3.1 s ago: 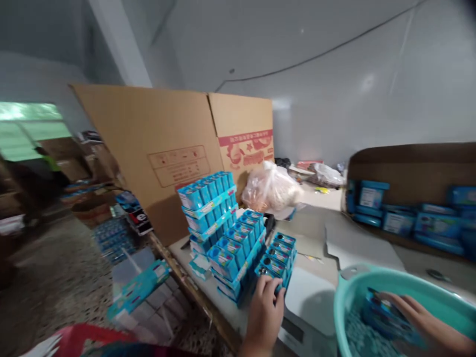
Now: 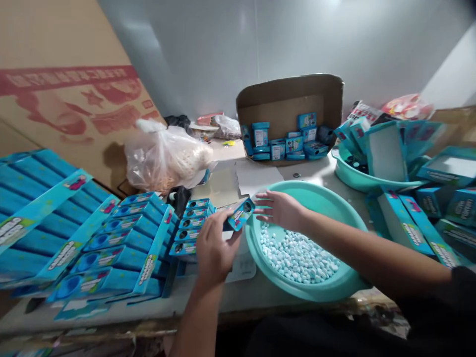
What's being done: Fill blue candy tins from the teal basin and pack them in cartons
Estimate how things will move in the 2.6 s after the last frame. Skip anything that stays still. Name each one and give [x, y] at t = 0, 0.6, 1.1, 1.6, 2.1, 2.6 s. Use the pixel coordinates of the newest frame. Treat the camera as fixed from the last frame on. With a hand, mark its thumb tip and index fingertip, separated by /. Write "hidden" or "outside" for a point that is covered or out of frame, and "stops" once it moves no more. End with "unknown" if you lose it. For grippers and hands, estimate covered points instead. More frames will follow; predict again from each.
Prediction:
blue candy tin: [240, 214] [259, 200] [252, 210] [243, 208] [255, 199] [227, 211]
left hand: [239, 223]/[234, 212] [266, 218]/[278, 211] [248, 219]/[248, 203] [250, 222]/[261, 209] [265, 214]/[279, 205] [234, 215]/[215, 204]
right hand: [264, 195]/[257, 199] [270, 192]/[260, 197] [264, 188]/[258, 196] [267, 191]/[257, 198] [273, 192]/[273, 197] [274, 178]/[268, 176]

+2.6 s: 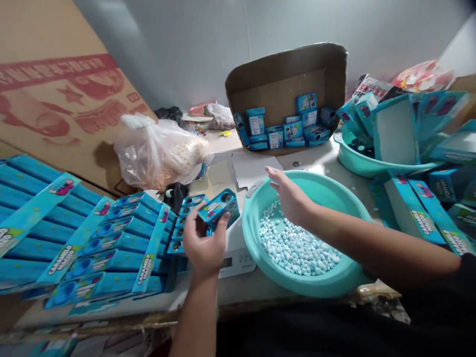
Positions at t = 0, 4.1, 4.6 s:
blue candy tin: [219, 209] [229, 205] [220, 225]
left hand: [227, 213]/[207, 202] [231, 217]/[219, 198] [221, 223]/[199, 204]

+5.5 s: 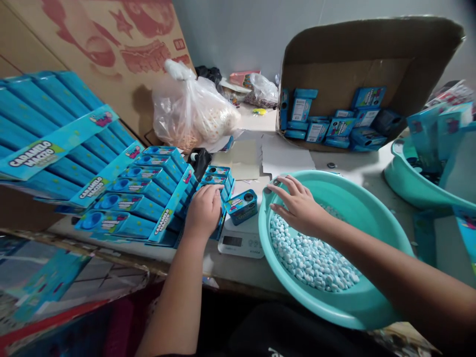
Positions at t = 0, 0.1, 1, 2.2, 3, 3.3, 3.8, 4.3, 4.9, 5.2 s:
blue candy tin: [242, 206] [242, 206] [242, 206] [250, 200] [240, 204] [241, 204] [241, 205] [259, 204] [248, 205] [240, 202]
left hand: [219, 191]/[225, 189] [219, 191]/[226, 189] [226, 198]/[229, 191] [244, 209]/[249, 192] [243, 207]/[231, 184] [242, 204]/[237, 188] [245, 206]/[241, 192] [253, 216]/[271, 203] [247, 210]/[252, 194] [244, 209]/[238, 188]

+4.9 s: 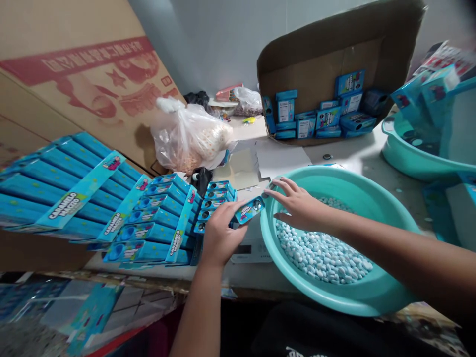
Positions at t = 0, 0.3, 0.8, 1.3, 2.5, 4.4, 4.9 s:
blue candy tin: [248, 212] [241, 210] [241, 210] [243, 209] [206, 237] [218, 236] [221, 235]
left hand: [247, 217]/[249, 201] [245, 216]/[237, 197] [244, 216]/[235, 197] [249, 215]/[240, 203] [223, 241]/[211, 239] [226, 242]/[204, 235] [232, 248]/[209, 236]

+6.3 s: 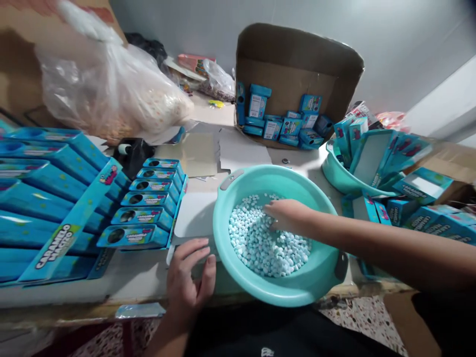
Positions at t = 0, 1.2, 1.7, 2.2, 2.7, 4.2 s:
blue candy tin: hidden [276, 174] [276, 174] [281, 161] [242, 189] [251, 197]
blue candy tin: hidden [303, 137] [283, 148] stops
right hand: [275, 229]/[268, 214] [296, 146]/[307, 133] [287, 160]/[285, 146] [287, 163]/[282, 149] [265, 215]/[258, 178] [272, 236]/[276, 223]

